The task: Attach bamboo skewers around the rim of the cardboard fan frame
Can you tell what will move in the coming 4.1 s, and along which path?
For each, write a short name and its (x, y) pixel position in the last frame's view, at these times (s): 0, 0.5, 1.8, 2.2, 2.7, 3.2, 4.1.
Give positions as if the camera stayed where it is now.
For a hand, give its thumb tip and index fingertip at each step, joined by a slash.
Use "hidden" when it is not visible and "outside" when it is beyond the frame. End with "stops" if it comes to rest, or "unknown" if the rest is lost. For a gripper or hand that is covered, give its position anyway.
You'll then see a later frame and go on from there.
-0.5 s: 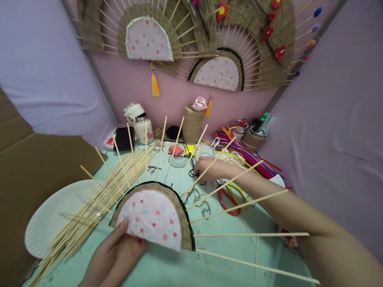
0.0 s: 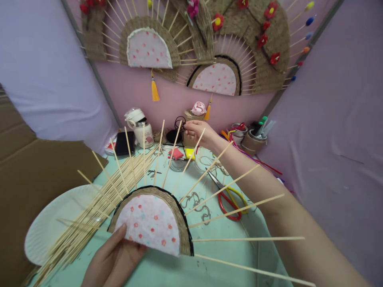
cardboard fan frame with skewers: (151, 220) (145, 218) (150, 226) (162, 227) (170, 240) (178, 242) (169, 250)
short jute twine scrap: (200, 210) (200, 210) (189, 205) (242, 162) hidden hidden hidden
floral hot glue gun: (295, 244) (295, 244) (295, 244) (295, 244) (295, 237) (295, 227) (298, 224)
left hand: (129, 224)/(133, 204) (124, 223)/(127, 201) (126, 256)/(129, 219) (142, 253)/(144, 223) (157, 257)/(159, 241) (163, 257)/(166, 241) (152, 266)/(155, 252)
right hand: (183, 127)/(185, 126) (180, 137)/(175, 136) (193, 209)/(187, 206) (249, 163)/(244, 157) (304, 255)/(304, 235) (310, 250)/(313, 232) (199, 213)/(195, 204)

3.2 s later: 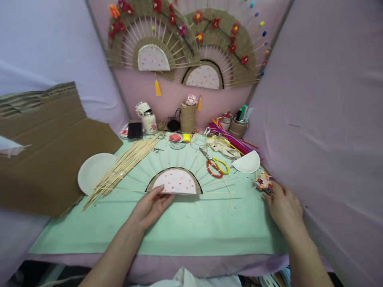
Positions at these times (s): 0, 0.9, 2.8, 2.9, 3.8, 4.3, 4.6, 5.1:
cardboard fan frame with skewers: (174, 181) (168, 185) hidden hidden (168, 186) stops
small jute twine ball: (162, 126) (162, 126) (159, 122) (160, 116) (169, 97) (166, 141) (170, 149) (158, 152)
left hand: (165, 187)/(167, 181) (158, 191)/(159, 187) unknown
right hand: (267, 190)/(272, 180) (186, 158)/(185, 157) (158, 123)/(159, 122) (159, 118)/(160, 115) (171, 98)/(174, 90) (173, 146)/(167, 131) (177, 142)/(175, 140) (206, 98)/(206, 99)

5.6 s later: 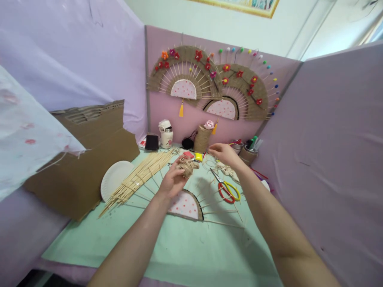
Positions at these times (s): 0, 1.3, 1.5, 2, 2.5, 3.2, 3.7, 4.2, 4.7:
small jute twine ball: (186, 166) (195, 172) (197, 176) (190, 169) (185, 171) (171, 164) (174, 161) (202, 172) (205, 185)
left hand: (185, 170)/(184, 155) (193, 180)/(195, 164) (192, 183)/(201, 170) (191, 176)/(188, 162) (182, 166)/(182, 165) (167, 164)/(175, 161) (170, 160)/(170, 160) (196, 174)/(194, 168) (201, 179)/(203, 174)
right hand: (210, 151)/(209, 150) (213, 176)/(210, 177) (210, 177)/(208, 180) (223, 173)/(222, 175) (242, 173)/(241, 176) (268, 179)/(266, 183) (307, 198)/(306, 200) (207, 182)/(209, 179) (216, 176)/(205, 175)

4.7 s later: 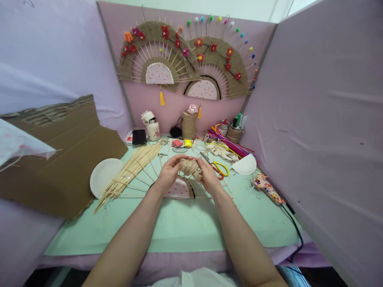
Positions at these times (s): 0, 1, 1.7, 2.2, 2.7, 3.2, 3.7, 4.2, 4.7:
small jute twine ball: (189, 167) (161, 150) (183, 158) (188, 156) (189, 159) (186, 164) (167, 152) (152, 129) (166, 132)
long loose jute twine: hidden hidden hidden hidden hidden (209, 150) (228, 148) (254, 152) (225, 151)
left hand: (184, 162)/(186, 157) (158, 152)/(156, 152) (178, 155)/(176, 158) (186, 161)/(182, 155) (186, 162)/(185, 156) (184, 165)/(185, 159) (167, 156)/(163, 152) (151, 131)/(147, 128) (164, 127)/(165, 125)
right hand: (198, 157)/(190, 159) (257, 153)/(252, 161) (194, 163)/(198, 159) (195, 160)/(195, 162) (195, 164)/(193, 163) (212, 157)/(211, 156) (230, 152)/(233, 156) (259, 154)/(258, 159) (225, 152)/(227, 157)

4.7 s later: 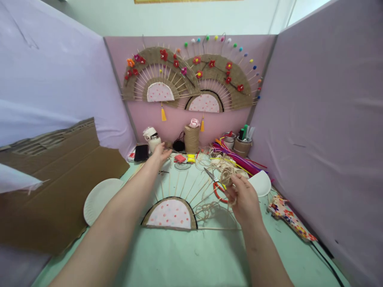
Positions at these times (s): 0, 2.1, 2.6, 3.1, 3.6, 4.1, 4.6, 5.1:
long loose jute twine: (230, 174) (154, 156) (174, 161) (183, 154) (218, 171) (218, 184) (205, 187) (197, 190)
left hand: (166, 143)/(167, 141) (157, 139)/(157, 135) (176, 156)/(171, 156) unknown
right hand: (230, 175)/(233, 180) (259, 95)/(263, 102) (230, 150)/(237, 151) (247, 131)/(244, 138) (225, 159)/(218, 162) (223, 168)/(216, 172) (207, 188)/(208, 190) (200, 193)/(202, 197)

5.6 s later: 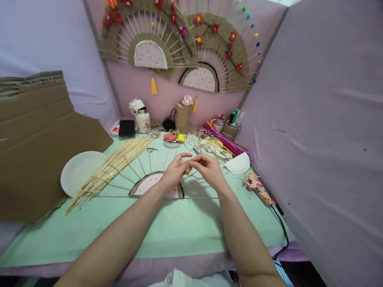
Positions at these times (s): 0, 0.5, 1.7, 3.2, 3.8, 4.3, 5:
long loose jute twine: (189, 163) (195, 154) (179, 162) (170, 150) (173, 151) stops
red and yellow scissors: (199, 155) (199, 155) (236, 166) (188, 182) (190, 182) (212, 164) (222, 163)
left hand: (191, 158)/(191, 156) (171, 147)/(168, 148) (161, 147)/(157, 146) (171, 150)/(164, 144) (178, 154)/(170, 146) (167, 148)/(159, 144) (162, 147)/(155, 147)
right hand: (192, 161)/(191, 162) (217, 152)/(215, 154) (247, 167)/(246, 165) (185, 187)/(187, 184) (185, 180)/(193, 186) (209, 164)/(213, 169) (183, 151)/(184, 151)

